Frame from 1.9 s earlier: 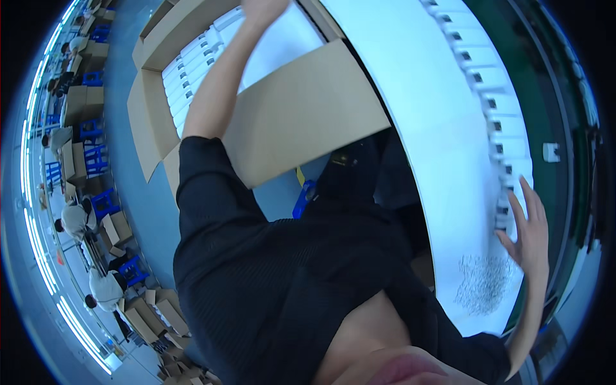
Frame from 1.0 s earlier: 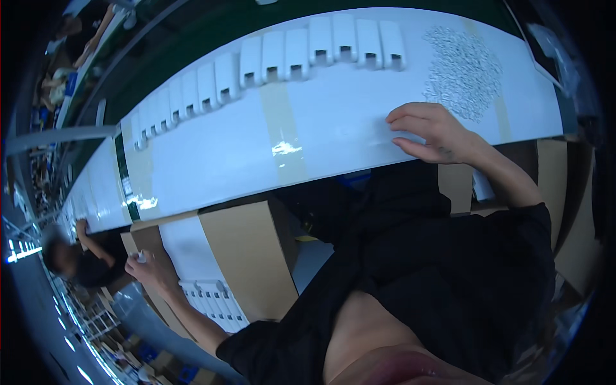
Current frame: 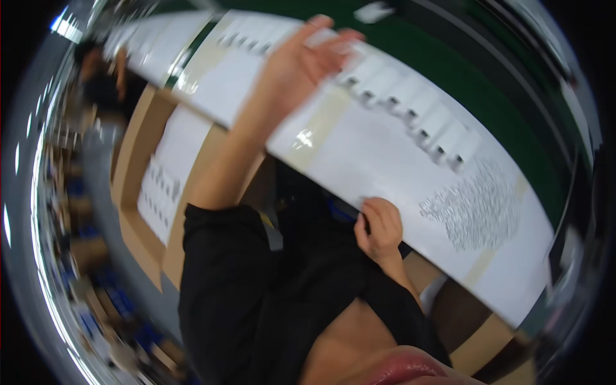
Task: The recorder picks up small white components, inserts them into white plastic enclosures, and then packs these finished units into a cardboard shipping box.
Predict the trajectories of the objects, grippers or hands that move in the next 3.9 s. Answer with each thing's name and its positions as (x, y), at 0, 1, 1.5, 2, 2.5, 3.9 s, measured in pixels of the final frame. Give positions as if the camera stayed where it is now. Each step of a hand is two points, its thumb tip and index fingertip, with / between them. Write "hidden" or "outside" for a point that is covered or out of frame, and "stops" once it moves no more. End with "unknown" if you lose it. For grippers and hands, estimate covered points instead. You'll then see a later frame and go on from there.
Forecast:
small bunch of white enclosures: hidden (195, 199) (170, 181) (257, 106) (305, 131) (229, 70)
white plastic enclosure: hidden (176, 176) (159, 158) (176, 176) (181, 161) (213, 63)
left hand: (321, 47)/(335, 37) (159, 155)/(159, 154) (154, 149)/(152, 151) (163, 180)/(172, 157) (177, 173)/(170, 152) (188, 205)/(180, 193)
right hand: (365, 217)/(365, 206) (191, 201)/(192, 186) (178, 188)/(179, 168) (264, 119)/(254, 82) (328, 136)/(309, 120) (170, 172)/(158, 166)

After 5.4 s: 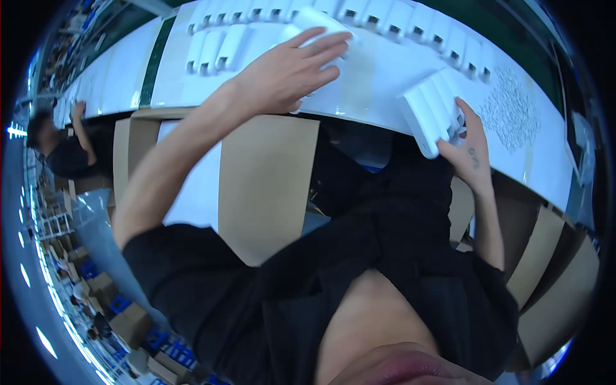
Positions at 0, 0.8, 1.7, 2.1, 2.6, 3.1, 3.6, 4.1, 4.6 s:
white plastic enclosure: hidden hidden hidden hidden hidden (158, 246) (567, 115) (568, 195) (521, 117)
bunch of white enclosures: (318, 43) (283, 49) stops
bunch of white enclosures: (433, 111) (414, 85) (364, 58) stops
bunch of white enclosures: (215, 264) (215, 264) (215, 264) (215, 261) (219, 260) (208, 261) (450, 75) (470, 108) (455, 88)
left hand: (294, 85)/(321, 67) (389, 124)/(393, 100) (177, 224)/(168, 225) (219, 250)/(200, 242) (231, 257)/(213, 247) (223, 260)/(204, 251) (422, 115)/(454, 116) (456, 129)/(466, 141) (438, 98)/(454, 110)
right hand: (430, 135)/(449, 99) (414, 119)/(444, 88) (364, 89)/(360, 58) (188, 224)/(171, 220) (188, 240)/(174, 238) (161, 221)/(135, 205) (559, 124)/(558, 95) (554, 193)/(561, 167) (510, 129)/(523, 118)

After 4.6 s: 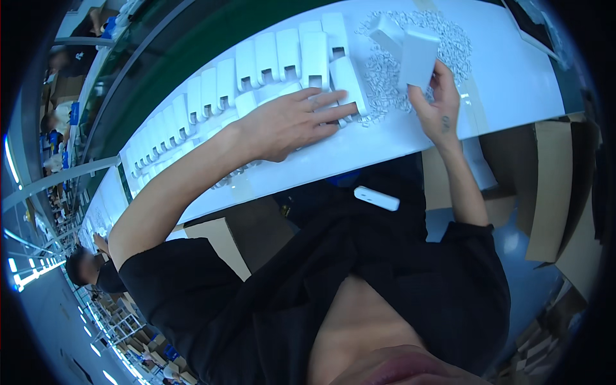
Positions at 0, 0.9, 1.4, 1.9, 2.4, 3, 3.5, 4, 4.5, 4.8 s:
white plastic enclosure: (419, 58) (405, 59) (396, 60) (245, 41) (228, 106) (203, 148) (275, 149) (372, 104) (385, 95) (382, 107)
white plastic enclosure: (376, 198) (355, 186) (347, 182) (175, 121) (190, 131) stops
left hand: (301, 128)/(325, 124) (326, 122)/(317, 100) (338, 184)/(340, 166) (192, 117)/(175, 139) (196, 106)/(200, 99) (194, 131)/(181, 118) (242, 143)/(267, 110) (373, 119)/(353, 86) (377, 101)/(364, 69) (376, 103)/(367, 82)

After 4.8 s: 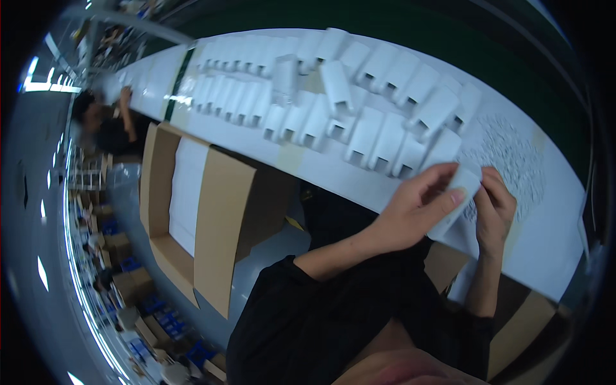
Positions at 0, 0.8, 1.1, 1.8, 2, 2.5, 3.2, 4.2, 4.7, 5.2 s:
white plastic enclosure: (455, 200) (437, 152) (445, 162) (428, 166) (409, 193) (367, 170) (406, 163) (443, 152) (446, 46) hidden
white plastic enclosure: (337, 89) (337, 89) (337, 89) (337, 89) (337, 89) (337, 89) (337, 89) (337, 89) (338, 83) (318, 91)
small white clip: hidden (439, 179) (441, 193) (419, 216) hidden hidden hidden hidden hidden hidden
small white clip: hidden hidden hidden hidden hidden hidden (459, 158) (462, 137) hidden hidden
left hand: (459, 199)/(462, 174) (438, 132)/(447, 136) (450, 144)/(457, 147) (421, 172)/(432, 154) (384, 184)/(406, 163) (342, 178)/(363, 149) (393, 165)/(394, 141) (436, 160)/(440, 135) (373, 89)/(342, 67) (330, 97)/(308, 76)
right hand: (473, 186)/(469, 177) (441, 188)/(435, 185) (440, 197)/(435, 195) (423, 223)/(422, 216) (441, 210)/(438, 207) (466, 161)/(467, 160) (463, 164)/(462, 161) (462, 144)/(454, 140) (449, 17)/(451, 28) (482, 57)/(483, 65)

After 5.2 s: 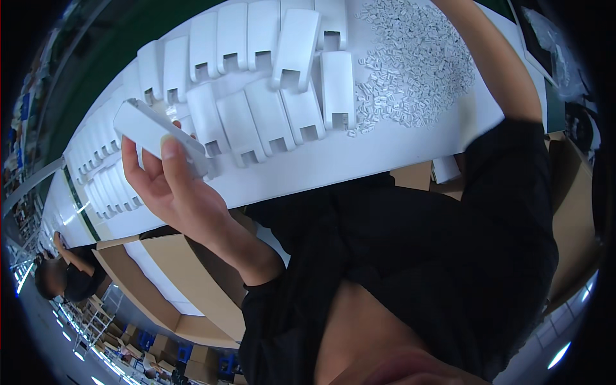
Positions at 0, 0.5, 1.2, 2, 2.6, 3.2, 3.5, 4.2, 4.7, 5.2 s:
white plastic enclosure: (162, 138) (210, 144) (338, 135) (343, 109) (317, 138) (271, 157) (305, 128) (241, 138) (295, 139) (348, 136)
small white clip: hidden hidden (357, 108) (370, 147) (357, 148) hidden hidden hidden hidden hidden
small white clip: hidden hidden hidden hidden hidden hidden (354, 83) hidden hidden (366, 110)
left hand: (166, 146)/(138, 139) (223, 165)/(200, 122) (355, 170)/(339, 118) (341, 126)/(338, 90) (296, 163)/(303, 114) (247, 175)/(256, 137) (295, 148)/(280, 119) (242, 149)/(227, 118) (299, 156)/(276, 127) (350, 150)/(328, 107)
right hand: outside (361, 60)/(359, 56) (369, 120)/(367, 112) (369, 157)/(362, 154) (369, 160)/(363, 149) (361, 75)/(357, 74) (366, 91)/(360, 91) (455, 117)/(453, 111) (438, 150)/(436, 146) (364, 118)/(355, 118)

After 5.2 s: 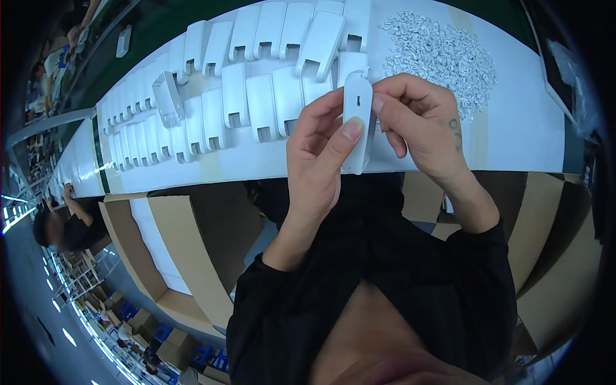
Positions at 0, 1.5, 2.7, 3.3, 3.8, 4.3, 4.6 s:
white plastic enclosure: (321, 45) (232, 115) (357, 121) (357, 94) (340, 91) (322, 138) (306, 134)
small white clip: hidden hidden (375, 100) (379, 129) (367, 141) (352, 131) hidden
left hand: (355, 131)/(343, 93) (227, 124)/(218, 102) (346, 126)/(352, 104) (357, 108)/(354, 76) (352, 118)/(339, 79) (281, 145)/(302, 99) (280, 149)/(290, 108)
right hand: (371, 102)/(363, 103) (388, 25)/(384, 23) (383, 112)/(379, 104) (376, 138)/(372, 139) (376, 145)/(370, 141) (377, 125)/(370, 123) (393, 70)/(399, 66)

